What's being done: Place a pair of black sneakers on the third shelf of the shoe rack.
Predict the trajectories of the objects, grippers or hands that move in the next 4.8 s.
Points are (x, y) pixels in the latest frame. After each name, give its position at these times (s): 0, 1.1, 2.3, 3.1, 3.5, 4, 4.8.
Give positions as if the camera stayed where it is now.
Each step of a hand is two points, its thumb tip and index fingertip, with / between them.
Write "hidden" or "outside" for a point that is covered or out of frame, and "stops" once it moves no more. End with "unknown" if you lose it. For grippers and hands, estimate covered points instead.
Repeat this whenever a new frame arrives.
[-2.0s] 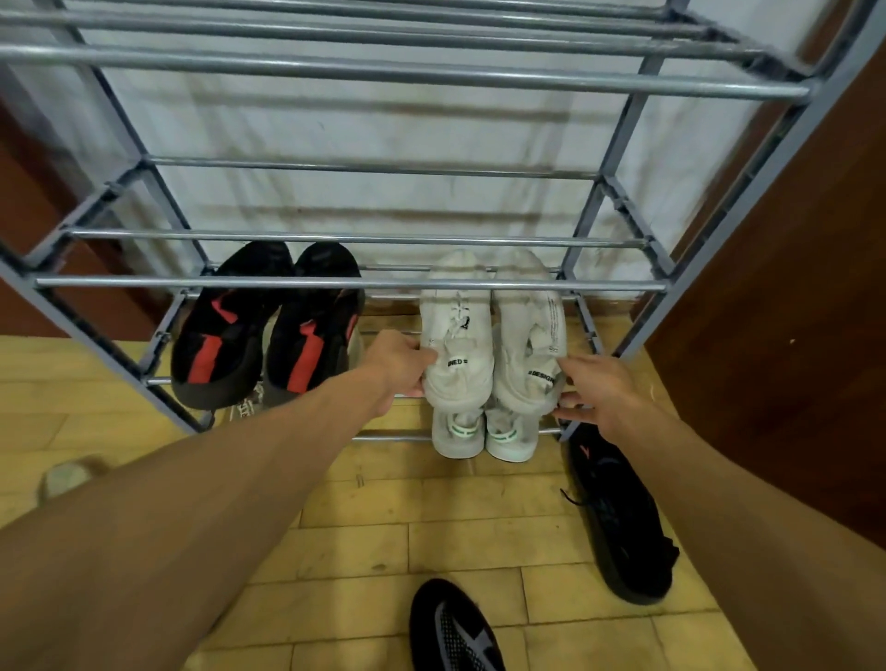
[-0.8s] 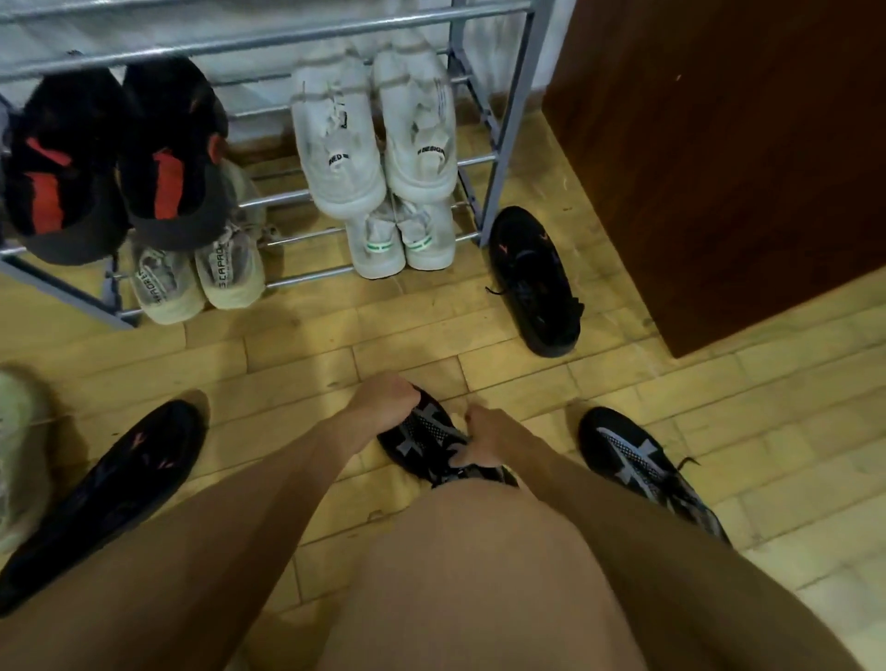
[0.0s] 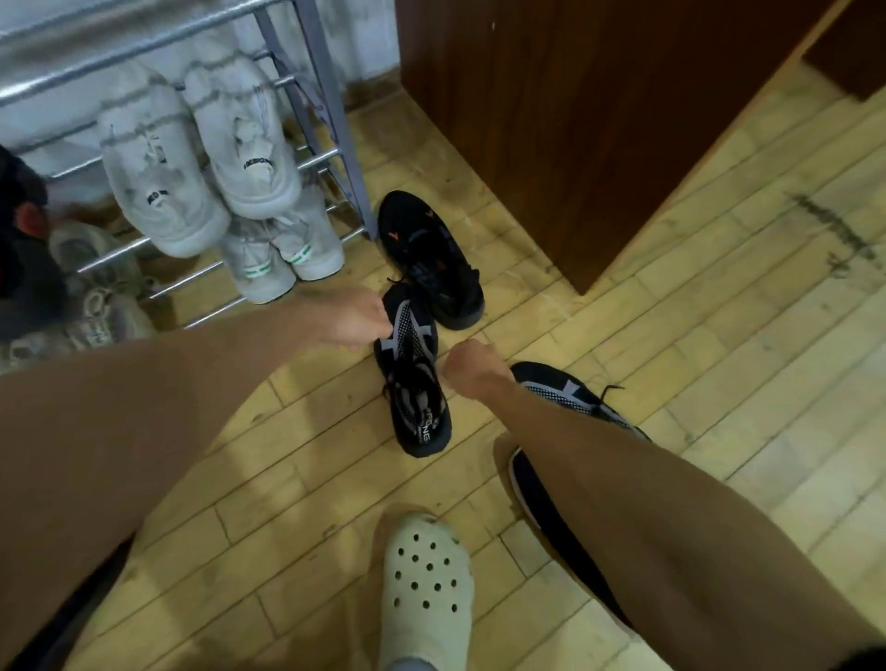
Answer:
black sneaker with gray pattern: (413, 368) (396, 394) (124, 268) outside outside outside outside
black sneaker with gray pattern: (579, 404) (500, 401) (322, 297) outside outside outside outside
left hand: (385, 326)/(384, 337) (388, 428)/(387, 425) outside/(6, 350) outside outside outside outside
right hand: (454, 368)/(458, 368) (502, 371)/(516, 370) (382, 316)/(354, 266) outside outside outside (1, 511)/(31, 499)

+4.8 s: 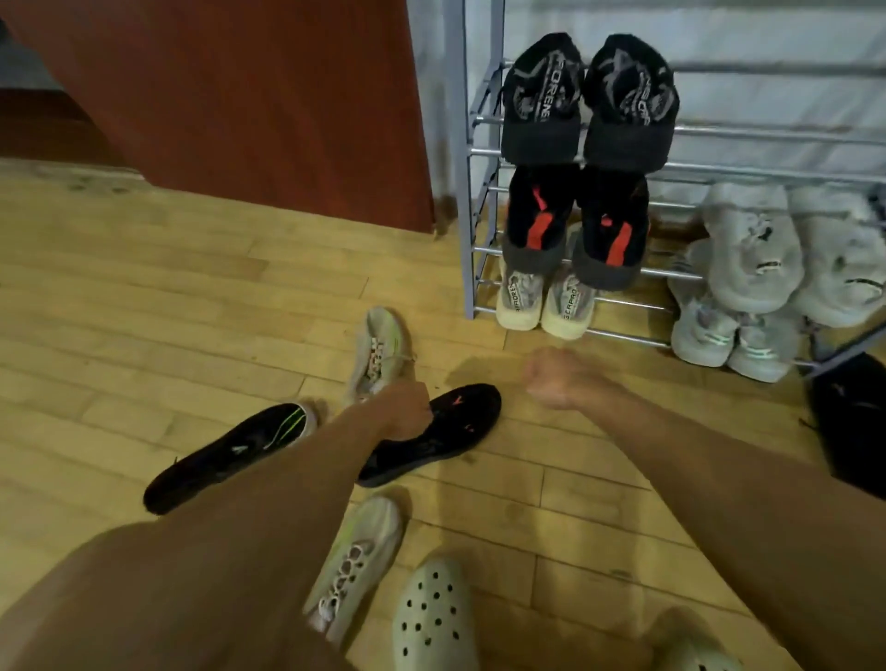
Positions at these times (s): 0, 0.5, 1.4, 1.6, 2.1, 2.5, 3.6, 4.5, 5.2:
black sneaker with orange marks: (432, 433) (436, 426) (607, 468) (626, 470) (657, 480) (668, 480) (694, 545) (692, 491) (720, 489)
black sneaker with orange marks: (851, 422) (851, 422) (851, 422) (851, 422) (851, 422) (878, 438) (749, 476) (577, 450) (623, 438)
left hand: (426, 409)/(413, 411) (426, 425)/(424, 402) (581, 443)/(588, 442) (616, 452)/(619, 440) (670, 485)/(665, 455) (673, 473)/(675, 448) (748, 497)/(730, 497) (559, 472)/(555, 474) (584, 480)/(598, 464)
right hand: (531, 381)/(530, 383) (521, 431)/(524, 434) (638, 475)/(653, 478) (653, 480)/(653, 481) (832, 543)/(849, 534) (863, 508)/outside (749, 507)/(747, 491) (692, 539)/(701, 546) (752, 565)/(730, 555)

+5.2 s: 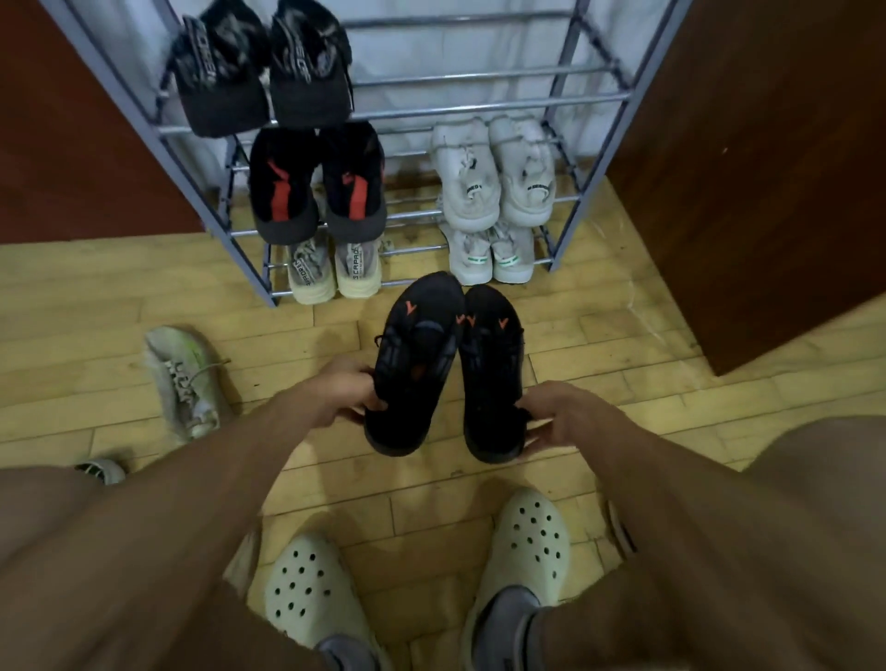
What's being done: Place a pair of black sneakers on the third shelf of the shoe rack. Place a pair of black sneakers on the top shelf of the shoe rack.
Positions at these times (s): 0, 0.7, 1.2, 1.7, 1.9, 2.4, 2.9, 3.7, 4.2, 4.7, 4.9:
black sneaker with orange marks: (491, 374) (565, 173) (560, 51) (561, 37) (557, 49) stops
black sneaker with orange marks: (413, 362) (471, 137) (474, 37) (479, 48) (486, 51) stops
black sneaker with green stripes: (661, 566) (661, 566) (661, 566) (661, 566) (661, 566) (661, 566) (661, 566) (644, 477) (448, 269) (196, 350) (156, 403)
left hand: (379, 409)/(391, 391) (442, 186)/(455, 174) (464, 55)/(464, 53) (470, 58)/(468, 58) (482, 60)/(478, 61) (599, 114)/(594, 138) (700, 436)/(688, 439) (632, 355)/(633, 360) (306, 203)/(321, 224) outside outside/(4, 500)
right hand: (517, 419)/(506, 419) (599, 228)/(587, 219) (595, 63)/(589, 70) (590, 53)/(591, 57) (588, 54)/(586, 65) (661, 107)/(641, 119) (705, 441)/(703, 447) (674, 451)/(673, 433) (450, 241)/(441, 209) (142, 318)/(132, 295) (120, 376)/(116, 355)

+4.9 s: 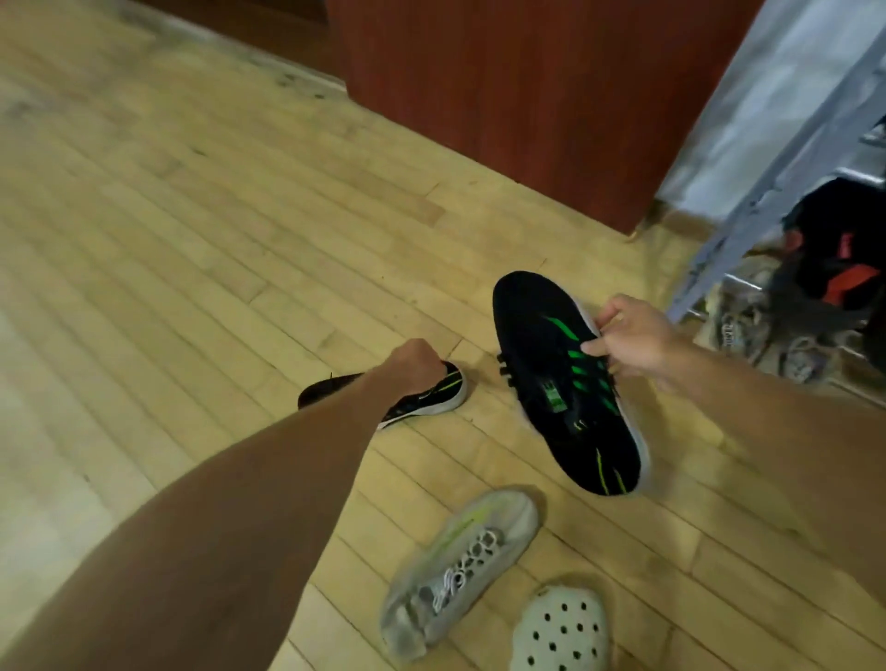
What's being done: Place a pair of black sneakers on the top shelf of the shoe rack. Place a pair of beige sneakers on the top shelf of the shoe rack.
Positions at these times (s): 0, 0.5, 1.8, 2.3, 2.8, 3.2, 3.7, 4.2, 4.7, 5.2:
black sneaker with green stripes: (570, 383) (503, 428) (505, 430) (623, 395) outside outside outside outside stops
black sneaker with green stripes: (388, 393) (381, 396) (422, 429) (497, 394) outside hidden outside outside stops
left hand: (435, 363)/(434, 371) (443, 383)/(421, 384) (428, 488)/(420, 482) (481, 456)/(473, 449) outside unknown
right hand: (579, 349)/(596, 334) (514, 416)/(529, 410) (530, 492)/(537, 475) (693, 467)/(678, 438) outside unknown

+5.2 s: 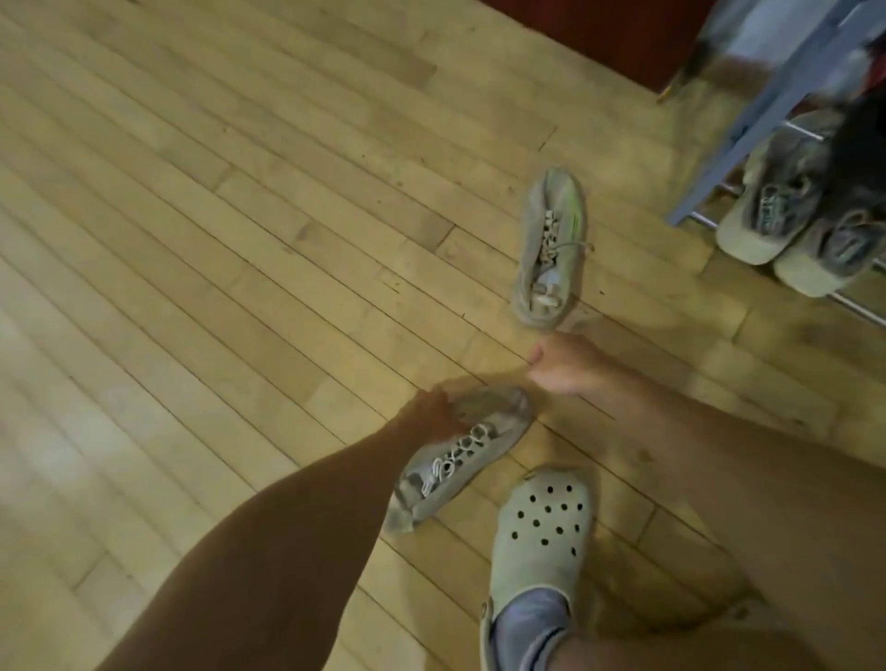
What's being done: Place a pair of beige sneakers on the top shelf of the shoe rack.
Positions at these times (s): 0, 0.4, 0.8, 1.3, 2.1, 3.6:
beige sneaker: (454, 457) (462, 411) (458, 332) (490, 338) (566, 238) hidden
beige sneaker: (550, 248) (550, 248) (550, 248) (552, 272) (657, 253) hidden
left hand: (469, 424)/(449, 402) (451, 373)/(447, 363) (431, 332)/(425, 355) (476, 381)/(475, 376) (522, 301)/(518, 291) unknown
right hand: (532, 369)/(533, 363) (570, 337)/(572, 339) (574, 278)/(578, 293) (559, 315)/(569, 317) (719, 301)/(721, 286) unknown

